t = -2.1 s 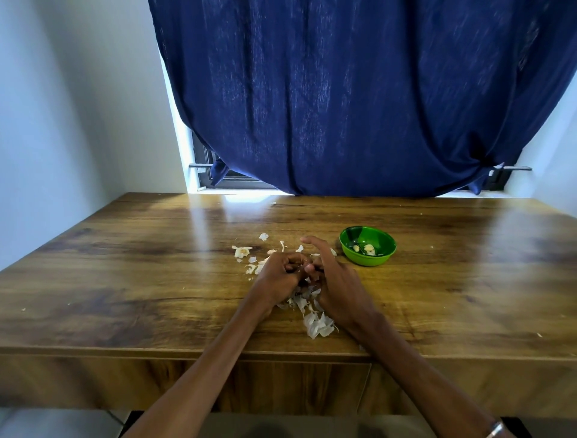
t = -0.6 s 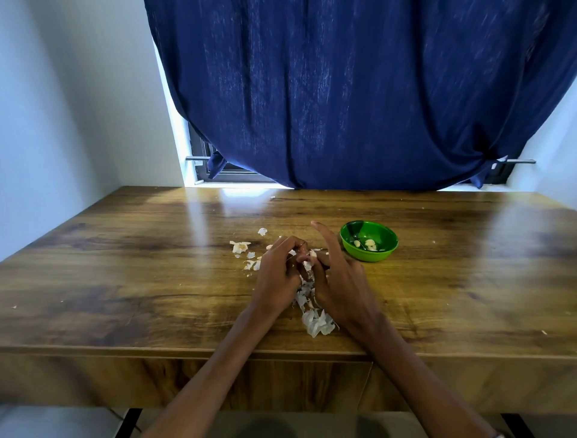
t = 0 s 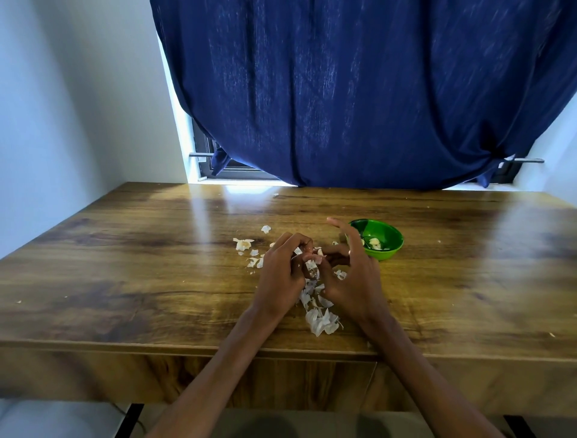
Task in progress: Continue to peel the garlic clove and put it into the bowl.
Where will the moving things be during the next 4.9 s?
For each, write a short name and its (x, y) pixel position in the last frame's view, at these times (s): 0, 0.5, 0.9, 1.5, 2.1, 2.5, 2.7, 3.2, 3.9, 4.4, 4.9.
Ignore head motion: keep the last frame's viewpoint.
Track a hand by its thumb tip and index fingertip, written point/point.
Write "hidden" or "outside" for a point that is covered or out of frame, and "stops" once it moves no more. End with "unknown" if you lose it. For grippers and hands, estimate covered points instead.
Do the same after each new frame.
garlic clove: (318, 253) (329, 247) (331, 248) (324, 252) (320, 254) stops
left hand: (300, 259)/(312, 245) (306, 256)/(313, 244) (305, 256)/(310, 248) (303, 253)/(303, 244) (312, 256)/(314, 248) (315, 257)/(313, 252) (315, 261)/(312, 255) (318, 261)/(310, 257) (313, 253)/(312, 249) (311, 254)/(312, 254) (311, 257)/(312, 256)
right hand: (313, 261)/(330, 217) (327, 251)/(356, 213) (334, 250)/(359, 214) (327, 256)/(345, 219) (323, 258)/(346, 216) (318, 258)/(342, 213) (317, 260)/(342, 213) (316, 261)/(338, 217) (319, 259)/(346, 214) (320, 261)/(340, 217) (319, 260)/(340, 219)

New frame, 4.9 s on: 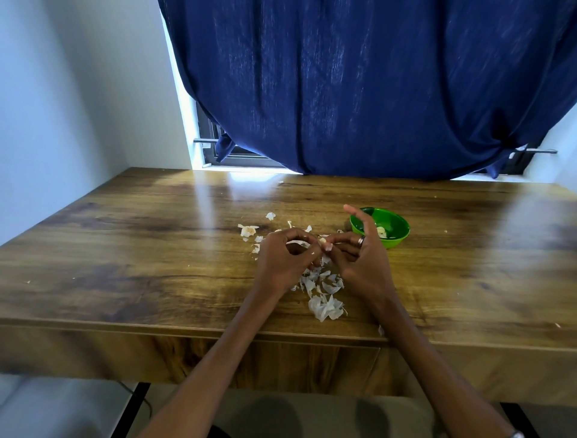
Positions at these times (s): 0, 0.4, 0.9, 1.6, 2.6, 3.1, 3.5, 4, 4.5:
garlic clove: (323, 241) (321, 244) (323, 244) (324, 242) (322, 246) (322, 247) (331, 242) (334, 242) (318, 242)
left hand: (316, 244)/(317, 243) (319, 247)/(315, 239) (317, 246)/(318, 244) (316, 243)/(317, 240) (319, 245)/(318, 244) (317, 244)/(317, 246) (305, 256)/(315, 233) (321, 255)/(329, 234) (318, 245)/(321, 239)
right hand: (324, 247)/(346, 206) (322, 250)/(345, 207) (324, 252)/(344, 208) (325, 248)/(346, 209) (320, 252)/(342, 212) (323, 251)/(340, 214) (329, 245)/(334, 220) (333, 246)/(330, 229) (324, 250)/(321, 235)

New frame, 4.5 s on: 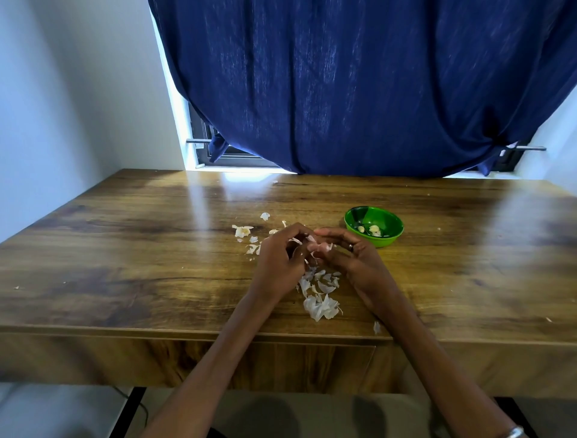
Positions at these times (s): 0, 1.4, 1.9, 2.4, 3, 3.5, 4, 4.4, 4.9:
garlic clove: (313, 241) (309, 241) (310, 242) (317, 240) (319, 236) (320, 237) (336, 233) (331, 234) (322, 238)
left hand: (312, 243)/(315, 238) (305, 247)/(310, 245) (303, 249)/(309, 239) (312, 240)/(309, 238) (320, 238)/(307, 226) (320, 239)/(310, 225) (310, 237)/(307, 231) (294, 251)/(310, 228) (314, 238)/(315, 228)
right hand: (319, 249)/(315, 234) (314, 248)/(330, 220) (312, 250)/(330, 219) (315, 246)/(338, 216) (320, 240)/(329, 217) (322, 241)/(328, 219) (338, 234)/(344, 215) (332, 240)/(341, 217) (324, 244)/(335, 219)

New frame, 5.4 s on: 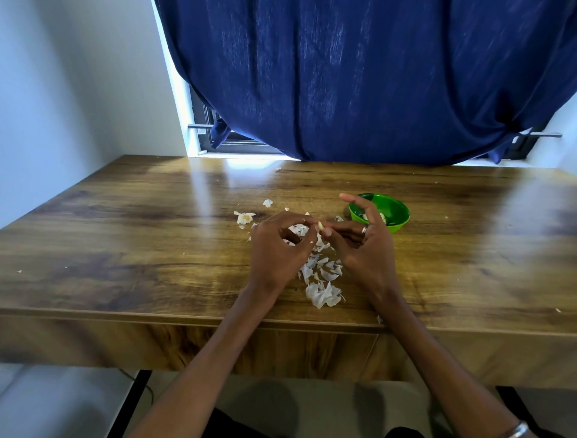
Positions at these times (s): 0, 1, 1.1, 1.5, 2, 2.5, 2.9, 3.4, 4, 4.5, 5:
garlic clove: (321, 226) (319, 232) (319, 232) (317, 234) (316, 240) (318, 234) (316, 233) (317, 234) (324, 229) stops
left hand: (312, 226)/(314, 217) (316, 230)/(314, 224) (315, 234)/(312, 228) (315, 241)/(310, 238) (315, 241)/(308, 243) (314, 234)/(311, 239) (316, 232)/(313, 237) (320, 233)/(315, 238) (325, 232)/(318, 223) (318, 231)/(317, 223) (316, 228)/(315, 225)
right hand: (323, 231)/(343, 196) (316, 241)/(342, 190) (316, 244)/(339, 192) (316, 248)/(335, 193) (316, 249)/(325, 199) (319, 240)/(344, 192) (319, 240)/(341, 194) (317, 240)/(337, 197) (326, 232)/(351, 196) (321, 235)/(347, 198) (320, 233)/(344, 198)

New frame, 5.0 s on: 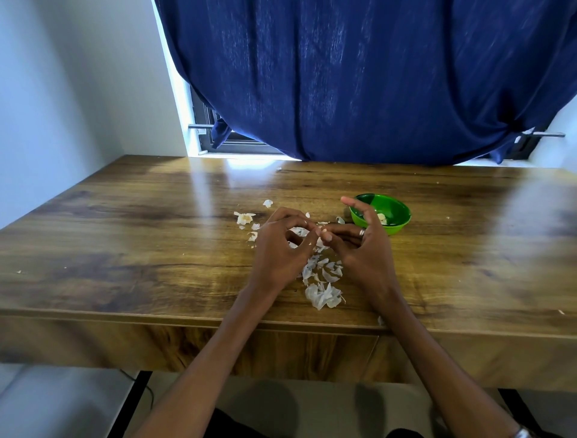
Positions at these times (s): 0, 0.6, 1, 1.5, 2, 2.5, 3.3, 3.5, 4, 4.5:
garlic clove: (320, 228) (323, 229) (325, 227) (368, 198) (377, 216) hidden hidden hidden hidden hidden
left hand: (316, 229)/(315, 226) (311, 234)/(303, 231) (293, 230)/(306, 212) (289, 212)/(292, 206) (272, 233)/(278, 209) (266, 241)/(279, 217) (257, 240)/(267, 218) stops
right hand: (320, 234)/(344, 199) (326, 233)/(346, 199) (329, 233)/(351, 201) (371, 204)/(391, 170) (379, 202)/(385, 168) (332, 253)/(319, 238) (347, 224)/(333, 208) (317, 232)/(304, 224) (324, 231)/(319, 223) (327, 249)/(321, 225)

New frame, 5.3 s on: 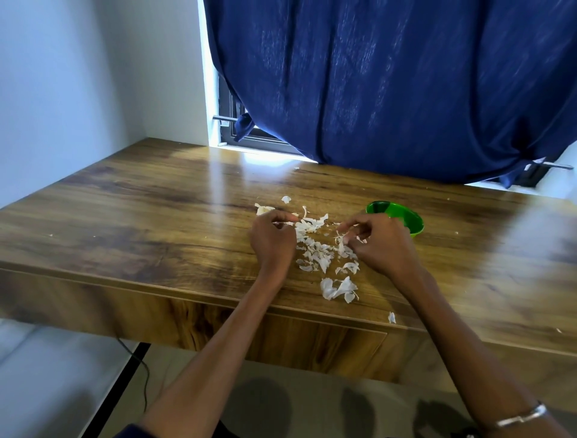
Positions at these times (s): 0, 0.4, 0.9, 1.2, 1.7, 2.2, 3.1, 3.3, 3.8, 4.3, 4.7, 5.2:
left hand: (282, 232)/(295, 218) (309, 237)/(313, 222) (314, 217)/(322, 208) (322, 225)/(334, 220) (328, 223)/(330, 217) (336, 229)/(340, 201) (336, 227)/(330, 226) (341, 230)/(333, 229) (327, 239)/(343, 233) (330, 231)/(335, 228) (308, 236)/(325, 216) (313, 228)/(332, 231)
right hand: (345, 241)/(338, 230) (338, 232)/(327, 225) (338, 225)/(336, 212) (334, 231)/(343, 206) (334, 230)/(346, 202) (335, 231)/(350, 199) (334, 237)/(342, 211) (335, 233)/(345, 212) (334, 248)/(336, 223) (324, 249)/(323, 226) (334, 239)/(335, 220) (346, 281)/(341, 259)

